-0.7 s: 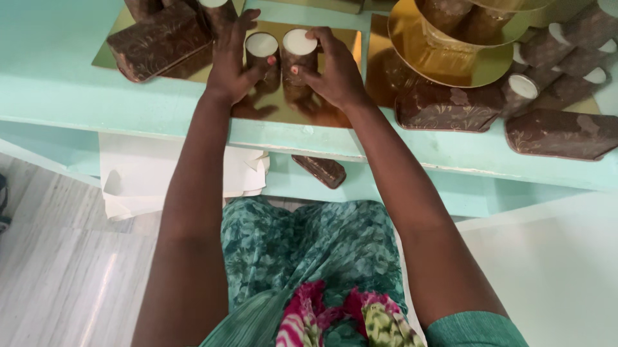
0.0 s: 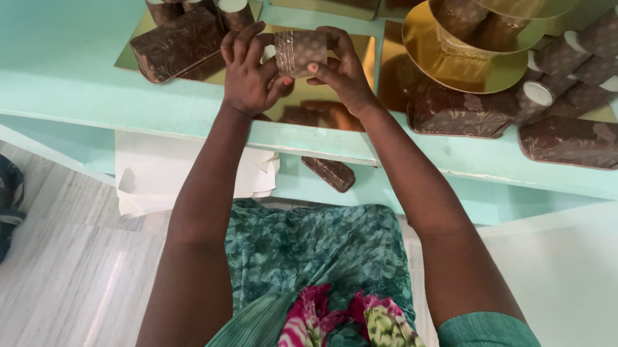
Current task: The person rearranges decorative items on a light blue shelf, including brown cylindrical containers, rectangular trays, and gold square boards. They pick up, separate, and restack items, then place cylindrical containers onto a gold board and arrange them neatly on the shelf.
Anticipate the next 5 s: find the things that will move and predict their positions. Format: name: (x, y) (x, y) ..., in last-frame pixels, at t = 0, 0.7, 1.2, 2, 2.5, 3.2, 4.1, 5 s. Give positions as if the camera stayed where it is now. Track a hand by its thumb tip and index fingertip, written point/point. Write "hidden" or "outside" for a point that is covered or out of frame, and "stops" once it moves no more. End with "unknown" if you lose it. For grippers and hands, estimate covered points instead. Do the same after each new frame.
brown patterned paper cup: (303, 53) (293, 42) (288, 48) (307, 83) (301, 70) stops
brown patterned paper cup: hidden hidden hidden (282, 54) (280, 78) (357, 50) (346, 72) (346, 72)
brown patterned paper cup: hidden hidden hidden hidden hidden (251, 84) (277, 92) (333, 44)
left hand: (289, 78)/(279, 60) (272, 57)/(268, 54) (270, 63)/(270, 61) (262, 58)/(264, 60) (260, 64)/(263, 69) (244, 50)/(253, 53) (262, 62)/(266, 71) (262, 62)/(269, 73)
right hand: (312, 68)/(321, 29) (310, 71)/(321, 27) (314, 73)/(319, 25) (311, 74)/(311, 46) (297, 108)/(300, 63) (346, 54)/(358, 21) (283, 125)/(277, 79) (325, 53)/(342, 27)

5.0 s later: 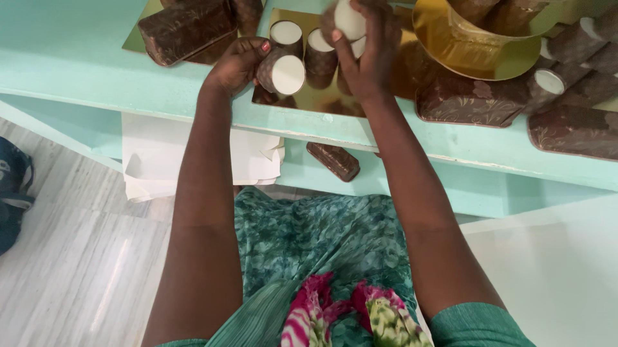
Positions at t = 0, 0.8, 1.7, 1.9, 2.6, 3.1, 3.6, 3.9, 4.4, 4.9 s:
brown patterned paper cup: (282, 73) (282, 76) (291, 54) (291, 55) (308, 63) (297, 86) stops
brown patterned paper cup: hidden hidden hidden hidden (254, 34) (268, 58) (271, 80) (334, 18) (301, 8) (301, 17)
left hand: (269, 42)/(276, 54) (268, 46)/(277, 54) (262, 46)/(271, 53) (268, 52)/(266, 60) (232, 39)/(245, 17) (249, 37)/(254, 22) (259, 48)/(268, 51) (246, 14)/(245, 22) (260, 31)/(259, 22) (256, 32)/(261, 18)
right hand: (335, 33)/(355, 4) (319, 48)/(332, 15) (293, 83)/(297, 35) (294, 83)/(299, 36) (310, 79)/(317, 25) (287, 99)/(287, 51) (281, 108)/(262, 87) (328, 47)/(356, 17) (300, 25)/(315, 0) (322, 39)/(331, 28)

